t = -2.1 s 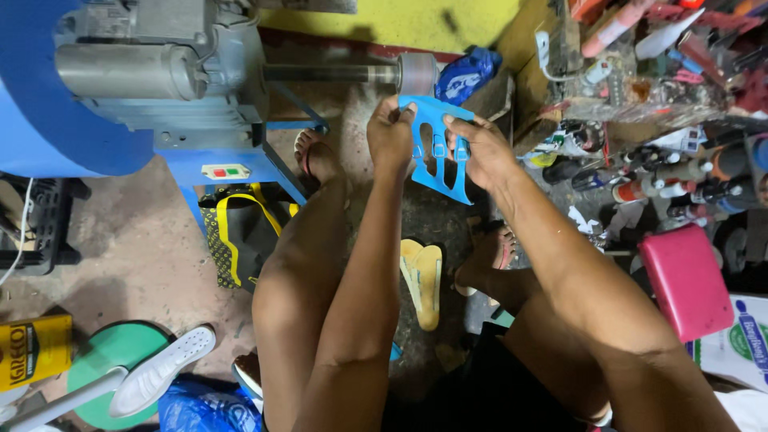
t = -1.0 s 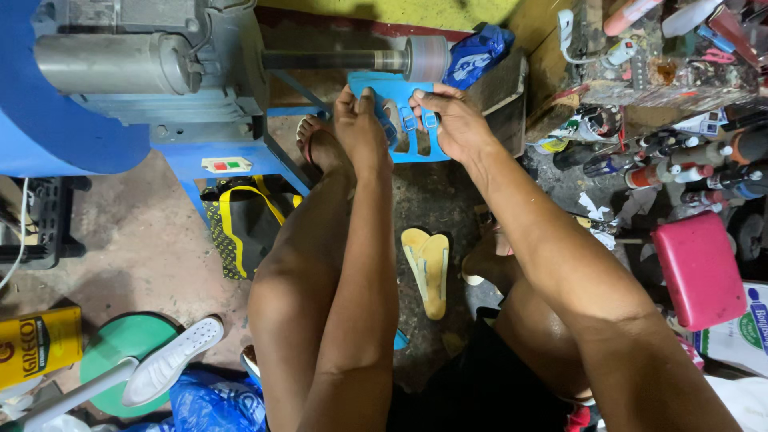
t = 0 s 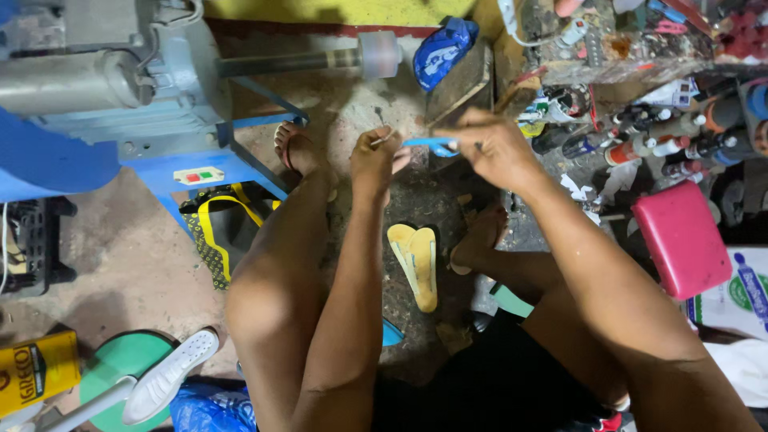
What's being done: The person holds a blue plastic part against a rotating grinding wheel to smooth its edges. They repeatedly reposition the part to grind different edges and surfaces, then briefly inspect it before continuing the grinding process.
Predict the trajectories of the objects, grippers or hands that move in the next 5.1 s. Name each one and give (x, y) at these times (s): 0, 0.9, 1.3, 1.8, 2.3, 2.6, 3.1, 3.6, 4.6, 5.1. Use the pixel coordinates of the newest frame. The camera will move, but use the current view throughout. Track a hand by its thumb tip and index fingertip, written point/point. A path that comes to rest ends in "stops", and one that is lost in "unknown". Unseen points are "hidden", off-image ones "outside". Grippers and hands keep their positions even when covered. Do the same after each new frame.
blue plastic sandal upper: (430, 144) (458, 185) (409, 160) (364, 135) (362, 132) (361, 134) (385, 135) (428, 179) (406, 128) (408, 115)
left hand: (395, 134)/(389, 130) (449, 145)/(443, 119) (388, 143)/(377, 127) (329, 106)/(329, 121) (327, 103)/(326, 120) (327, 106)/(329, 116) (369, 131)/(368, 134) (425, 181)/(431, 170) (359, 120)/(356, 116) (375, 92)/(377, 77)
right hand: (458, 150)/(435, 138) (454, 152)/(456, 139) (418, 106)/(421, 108) (357, 79)/(359, 76) (359, 78)/(364, 73) (363, 85)/(362, 77) (398, 84)/(394, 73) (459, 128)/(475, 89) (428, 107)/(423, 105) (430, 90)/(417, 100)

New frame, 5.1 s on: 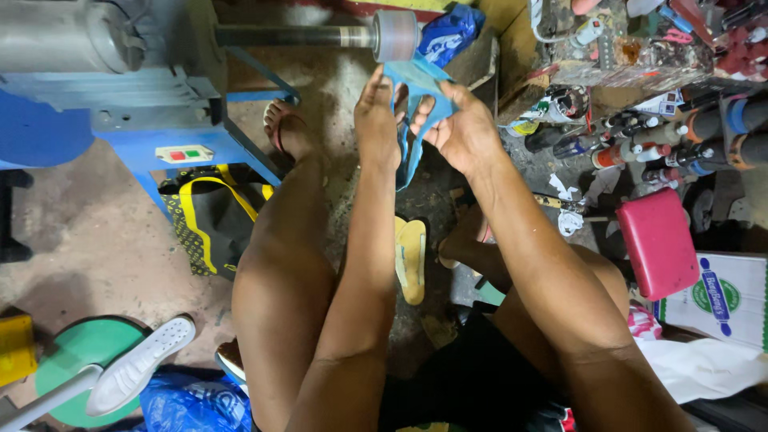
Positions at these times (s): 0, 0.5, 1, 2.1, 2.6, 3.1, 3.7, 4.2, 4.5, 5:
blue plastic sandal upper: (419, 103) (415, 105) (411, 104) (404, 107) (402, 105) (408, 113) (400, 96) (400, 105) (403, 108) (398, 104)
left hand: (385, 75)/(387, 60) (385, 80)/(393, 64) (382, 76)/(375, 56) (376, 80)/(371, 53) (373, 75)/(368, 50) (393, 91)/(378, 65) (368, 45)/(368, 28) (373, 63)/(375, 40) (377, 80)/(375, 53) (396, 91)/(369, 51)
right hand: (445, 79)/(430, 88) (440, 100)/(436, 87) (426, 86)/(412, 81) (424, 90)/(421, 81) (420, 92)/(413, 72) (428, 99)/(420, 93) (423, 60)/(415, 53) (428, 75)/(420, 66) (434, 87)/(423, 73) (425, 79)/(417, 62)

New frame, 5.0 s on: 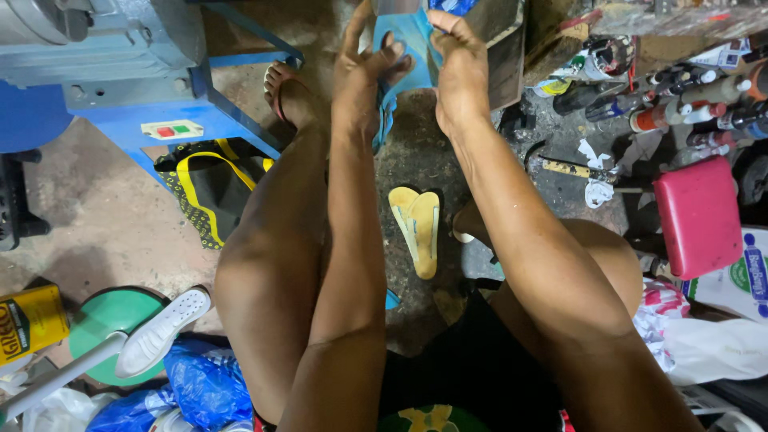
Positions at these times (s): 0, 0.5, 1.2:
left hand: (402, 47)/outside (389, 24)/outside (399, 54)/(363, 1)
right hand: (437, 31)/(426, 9) (430, 5)/outside (443, 31)/(433, 18)

